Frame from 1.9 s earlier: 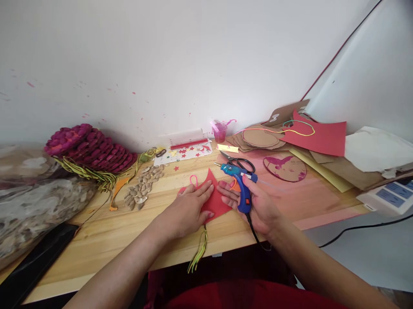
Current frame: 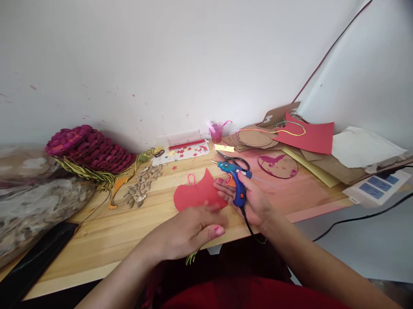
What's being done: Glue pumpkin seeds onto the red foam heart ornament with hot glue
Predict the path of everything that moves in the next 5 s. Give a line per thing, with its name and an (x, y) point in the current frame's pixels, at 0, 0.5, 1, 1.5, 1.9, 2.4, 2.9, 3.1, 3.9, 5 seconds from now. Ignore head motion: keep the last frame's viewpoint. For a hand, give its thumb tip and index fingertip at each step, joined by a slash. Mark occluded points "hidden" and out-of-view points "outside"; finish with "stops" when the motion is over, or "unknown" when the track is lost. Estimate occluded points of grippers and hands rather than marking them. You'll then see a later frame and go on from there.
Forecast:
left hand: (221, 227)/(230, 218) (210, 206)/(213, 190) (210, 206)/(212, 189) (206, 218)/(217, 208) (205, 223)/(218, 212) (210, 208)/(213, 191) (205, 193)/(216, 181) (206, 190)/(215, 182) (206, 194)/(210, 190) (206, 194)/(209, 189)
right hand: (237, 173)/(227, 174) (237, 174)/(226, 173) (239, 173)/(229, 173) (242, 173)/(232, 171) (240, 174)/(230, 172) (242, 170)/(230, 169) (240, 168)/(229, 167) (238, 168)/(229, 167) (226, 179)/(232, 190) (227, 180)/(236, 191)

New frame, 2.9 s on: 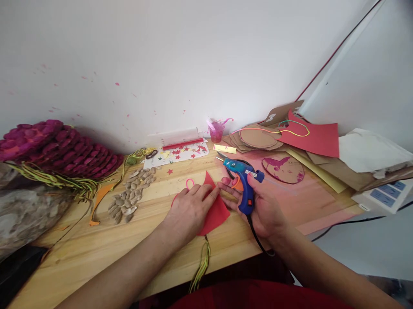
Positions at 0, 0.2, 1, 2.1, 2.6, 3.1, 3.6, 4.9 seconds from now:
blue hot glue gun: (245, 177) (244, 177) (237, 182) (237, 182) (240, 183) (242, 184) (244, 187) (250, 198)
left hand: (206, 202)/(217, 188) (207, 200)/(218, 189) (208, 205)/(212, 199) (207, 205)/(211, 198) (207, 205)/(212, 199) (206, 205)/(211, 199) (205, 206)/(211, 200) (205, 206)/(210, 203)
right hand: (246, 175)/(235, 174) (245, 175)/(234, 173) (231, 188)/(237, 200) (233, 189)/(242, 201) (236, 190)/(246, 202) (238, 191)/(248, 203) (240, 194)/(250, 206) (246, 205)/(256, 220)

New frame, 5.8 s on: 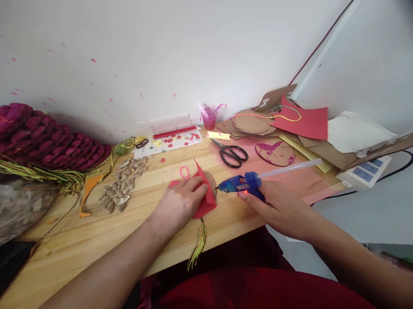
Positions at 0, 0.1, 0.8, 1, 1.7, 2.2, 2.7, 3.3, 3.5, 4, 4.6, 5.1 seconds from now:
blue hot glue gun: (245, 184) (245, 185) (245, 194) (246, 193) (242, 185) (242, 183) (235, 177) (232, 174) (233, 175) (236, 175) (257, 168) (259, 175)
left hand: (200, 194)/(203, 193) (200, 193)/(204, 193) (200, 192)/(202, 193) (199, 191)/(201, 193) (201, 190)/(204, 190) (200, 191)/(203, 192) (201, 191)/(204, 191) (201, 191)/(203, 192) (202, 191)/(204, 191) (204, 189)/(204, 187) (206, 192)/(207, 179) (210, 199)/(218, 182)
right hand: (241, 191)/(251, 204) (241, 192)/(253, 206) (242, 202)/(253, 215) (243, 201)/(252, 213) (240, 192)/(252, 204) (239, 190)/(250, 202) (235, 184)/(243, 196) (232, 182)/(239, 191) (232, 184)/(240, 192) (236, 182)/(243, 193) (251, 173)/(253, 190) (257, 172)/(253, 188)

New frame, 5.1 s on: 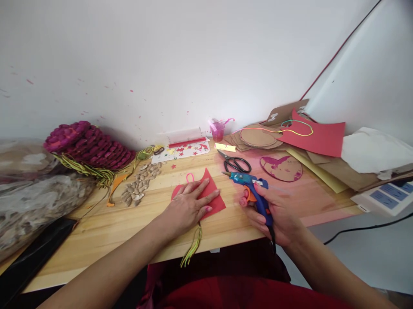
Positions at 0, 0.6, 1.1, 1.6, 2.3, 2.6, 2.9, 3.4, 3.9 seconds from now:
blue hot glue gun: (254, 187) (255, 187) (254, 186) (253, 185) (254, 189) (252, 186) (238, 181) (234, 177) (231, 172)
left hand: (210, 206)/(219, 191) (214, 222)/(222, 204) (208, 201)/(210, 184) (212, 203)/(215, 185) (209, 207)/(224, 201) (212, 206)/(210, 181) (211, 203)/(214, 183) (214, 206)/(214, 185) (216, 207)/(217, 185)
right hand: (253, 185)/(247, 199) (255, 182)/(248, 197) (255, 184)/(248, 195) (254, 184)/(246, 194) (252, 184)/(246, 196) (251, 181)/(244, 191) (238, 175)/(228, 182) (235, 173)/(225, 176) (231, 169)/(222, 169)

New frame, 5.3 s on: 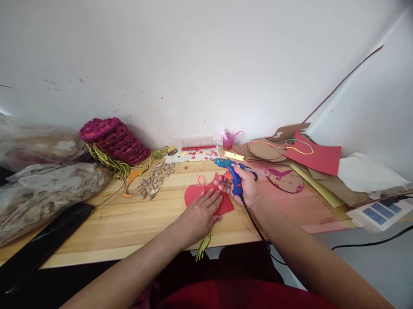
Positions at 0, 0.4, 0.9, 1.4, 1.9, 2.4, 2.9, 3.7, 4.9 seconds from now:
blue hot glue gun: (234, 173) (235, 171) (235, 170) (235, 171) (237, 170) (242, 168) (233, 175) (237, 170) (238, 173)
red foam ornament with tassel: (209, 196) (210, 195) (209, 196) (210, 197) (211, 194) (202, 230) (156, 235) (198, 209) (209, 210)
left hand: (219, 214)/(224, 198) (228, 217)/(229, 190) (217, 218)/(226, 210) (203, 221)/(200, 226) (200, 200)/(200, 207) (191, 219)/(192, 205) (144, 219)/(158, 188) (198, 189)/(202, 183) (211, 219)/(215, 199)
right hand: (233, 167)/(225, 172) (235, 165)/(228, 171) (233, 164)/(228, 164) (232, 165)/(228, 165) (236, 164)/(229, 165) (243, 162)/(233, 165) (230, 168)/(224, 172) (237, 164)/(229, 171) (236, 167)/(228, 172)

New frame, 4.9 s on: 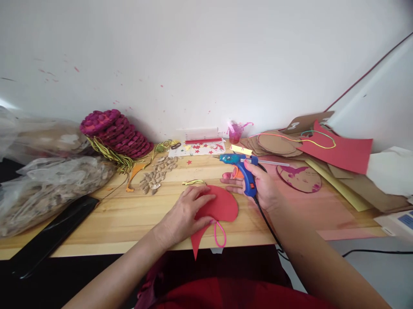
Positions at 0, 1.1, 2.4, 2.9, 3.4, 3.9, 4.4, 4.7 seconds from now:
blue hot glue gun: (245, 170) (247, 169) (227, 177) (225, 177) (224, 177) (224, 178) (226, 179) (229, 182)
red foam ornament with tassel: (212, 209) (209, 206) (205, 202) stops
left hand: (214, 219)/(219, 197) (217, 210)/(217, 179) (201, 201)/(210, 197) (199, 200)/(209, 198) stops
right hand: (242, 163)/(234, 169) (247, 160)/(239, 171) (224, 181)/(227, 192) (222, 181)/(229, 192) (221, 181)/(229, 192) (222, 182)/(229, 193) (224, 184)/(231, 194) (227, 188)/(234, 199)

